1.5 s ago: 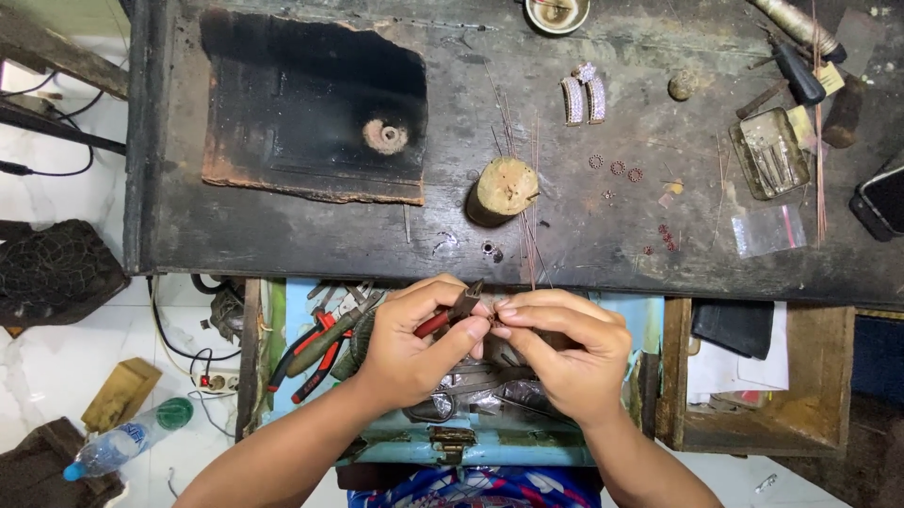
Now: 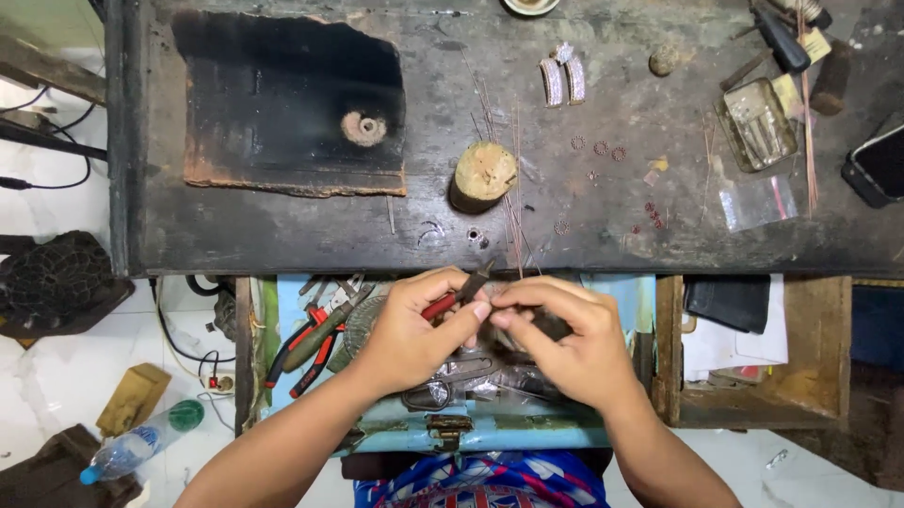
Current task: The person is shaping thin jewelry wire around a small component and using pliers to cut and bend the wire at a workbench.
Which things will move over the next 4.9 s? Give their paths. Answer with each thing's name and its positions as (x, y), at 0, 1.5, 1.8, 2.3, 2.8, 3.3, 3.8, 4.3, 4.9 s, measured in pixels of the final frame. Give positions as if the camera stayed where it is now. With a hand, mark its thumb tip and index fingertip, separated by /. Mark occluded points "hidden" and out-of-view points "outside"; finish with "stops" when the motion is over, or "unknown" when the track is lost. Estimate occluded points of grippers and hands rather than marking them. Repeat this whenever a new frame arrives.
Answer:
small red-handled wire cutters: (460, 294) (488, 300) (486, 294) (482, 295) (473, 295) stops
worn flat-nose pliers with reddish handles: hidden (551, 364) (587, 344) (586, 376) (508, 339) (461, 317) (477, 333) (472, 347) (482, 354)
small copper wire jewelry component: (492, 309) hidden hidden hidden (542, 294) (514, 296) (509, 317) (507, 341) (508, 351)
left hand: (486, 307)/(489, 307) (484, 317)/(479, 297) (478, 313)/(471, 297) (483, 327)/(473, 326) (490, 367)/(514, 336) (462, 328)/(480, 339) (492, 347)/(509, 345) (492, 368)/(495, 379) (489, 356)/(482, 359)
right hand: (494, 310)/(489, 304) (596, 353)/(585, 361) (626, 355)/(622, 353) (677, 355)/(675, 362) (548, 297)/(547, 301) (527, 298)/(530, 305) (521, 310)/(523, 322) (517, 320)/(517, 341) (508, 344)/(516, 349)

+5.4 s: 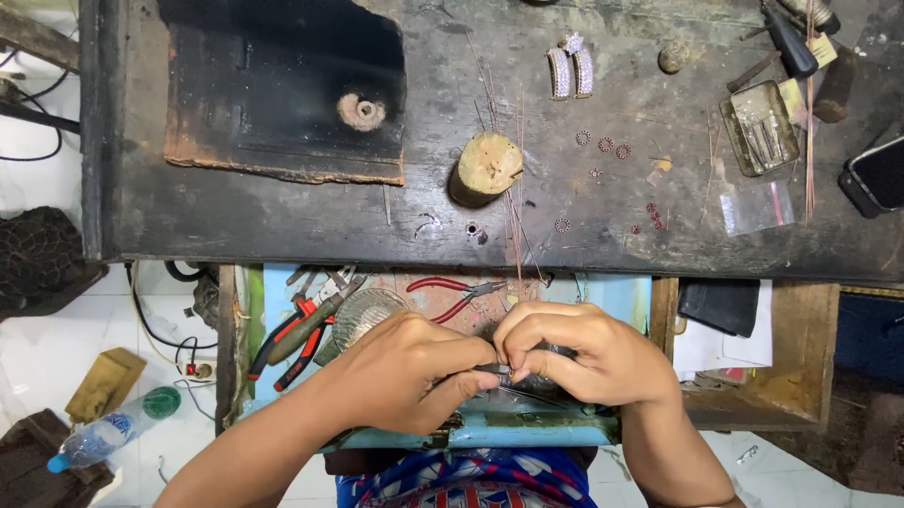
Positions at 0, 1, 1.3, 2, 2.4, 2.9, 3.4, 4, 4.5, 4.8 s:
worn flat-nose pliers with reddish handles: (483, 368) (482, 347) (485, 343) (483, 329) (484, 324) (485, 322) (485, 335) (486, 330) (485, 317) (482, 318)
small copper wire jewelry component: (507, 373) (508, 347) (509, 342) (505, 326) (503, 321) (502, 319) (507, 332) (506, 327) (503, 311) (500, 312)
left hand: (491, 374)/(483, 375) (486, 355)/(467, 360) (487, 349)/(462, 356) (485, 335)/(467, 341) (481, 332)/(473, 328) (479, 324)/(469, 333) (477, 340)/(489, 331) (482, 333)/(504, 315) (479, 321)/(488, 311) (476, 321)/(487, 310)
right hand: (515, 355)/(513, 367) (518, 336)/(515, 344) (521, 333)/(521, 340) (511, 327)/(515, 327) (510, 328)/(522, 305) (511, 322)/(536, 307) (518, 338)/(555, 326) (516, 331)/(549, 306) (505, 311)/(500, 301) (501, 316)/(496, 304)

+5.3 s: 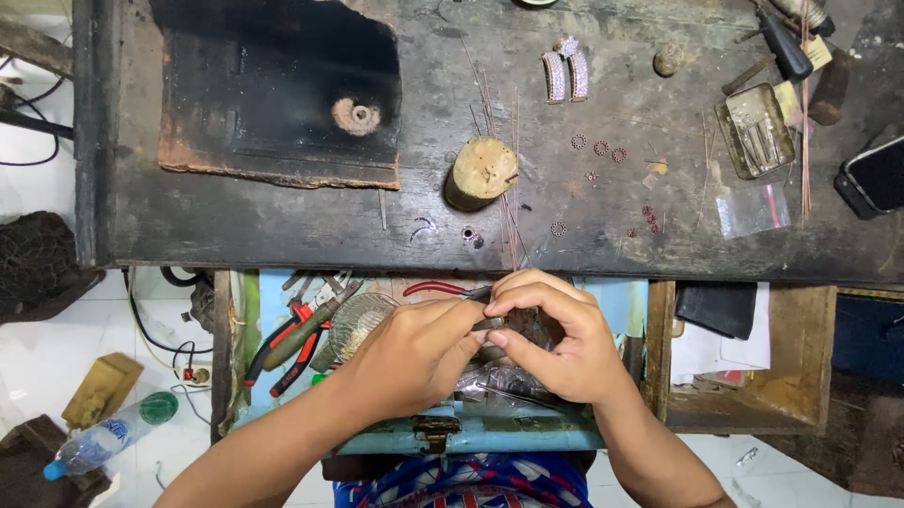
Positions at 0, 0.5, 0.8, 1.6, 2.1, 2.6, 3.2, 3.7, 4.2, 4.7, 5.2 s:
worn flat-nose pliers with reddish handles: (479, 326) (480, 326) (476, 330) (477, 328) (469, 329) (470, 331) (468, 329) (465, 331) (465, 335) (458, 339) (452, 349)
small copper wire jewelry component: (496, 323) (499, 323) (498, 324) (498, 324) (498, 322) (499, 322) (498, 320) (493, 326) (491, 328) (483, 336) (474, 344)
left hand: (474, 329)/(469, 337) (476, 336)/(482, 328) (483, 339)/(488, 329) (477, 331)/(492, 330) (482, 335)/(485, 340) (478, 335)/(496, 336) (477, 331)/(495, 330) (479, 341)/(481, 338) (484, 347)/(485, 343) (480, 352)/(487, 344) (472, 365)/(466, 366)
right hand: (492, 330)/(490, 314) (503, 327)/(502, 316) (504, 329)/(502, 317) (500, 329)/(501, 320) (492, 332)/(494, 319) (502, 331)/(513, 326) (502, 329)/(514, 328) (493, 336)/(503, 332) (487, 337)/(490, 313) (475, 346)/(482, 323) (484, 352)/(467, 332)

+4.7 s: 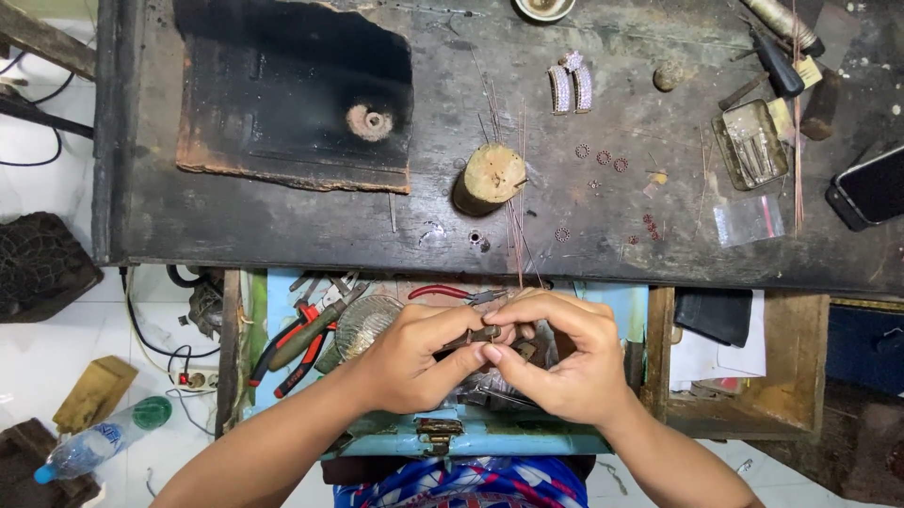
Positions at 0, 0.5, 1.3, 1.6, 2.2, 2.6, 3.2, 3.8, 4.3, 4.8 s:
worn flat-nose pliers with reddish handles: (468, 337) (462, 347) (460, 361) stops
small copper wire jewelry component: (492, 334) (483, 342) (487, 363) (485, 362) (489, 363) (486, 362) (489, 361) (487, 364) (487, 361) (493, 359)
left hand: (490, 349)/(495, 343) (482, 362)/(475, 364) (485, 381)/(472, 383) (484, 374)/(453, 377) (491, 384)/(461, 382) (487, 378)/(450, 378) (493, 388)/(465, 381) (494, 387)/(450, 379) (495, 382)/(455, 382) (507, 383)/(468, 381)
right hand: (484, 345)/(491, 322) (493, 349)/(477, 331) (495, 344)/(490, 350) (493, 343)/(489, 349) (497, 346)/(492, 351) (494, 348)/(490, 353) (498, 343)/(496, 354) (496, 340)/(495, 363) (498, 341)/(494, 361) (505, 332)/(498, 357)

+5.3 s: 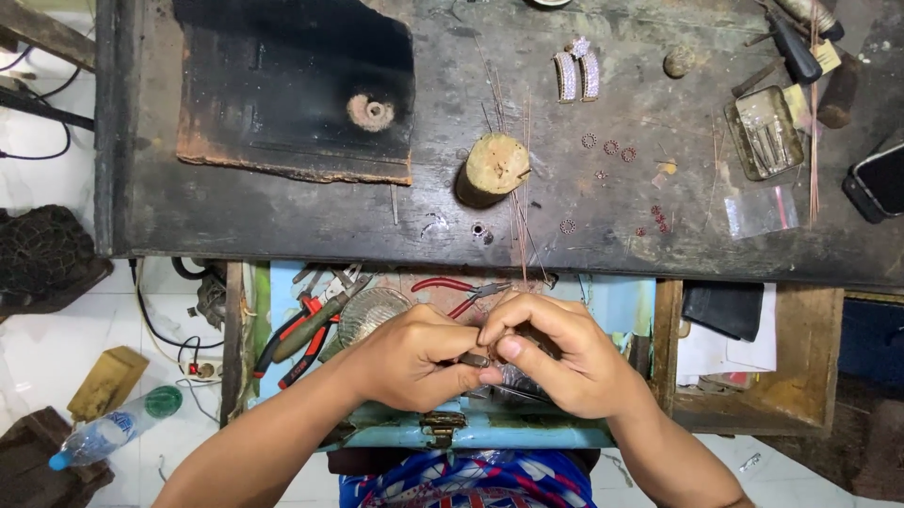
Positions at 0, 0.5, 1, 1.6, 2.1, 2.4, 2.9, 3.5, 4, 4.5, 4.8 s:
left hand: (495, 374)/(471, 369) (500, 385)/(470, 378) (497, 379)/(451, 370) (499, 387)/(485, 380) (494, 388)/(471, 378) (499, 388)/(454, 370) (496, 383)/(455, 372) (495, 385)/(495, 383) (500, 388)/(473, 378) (497, 385)/(495, 385) (498, 379)/(445, 363)

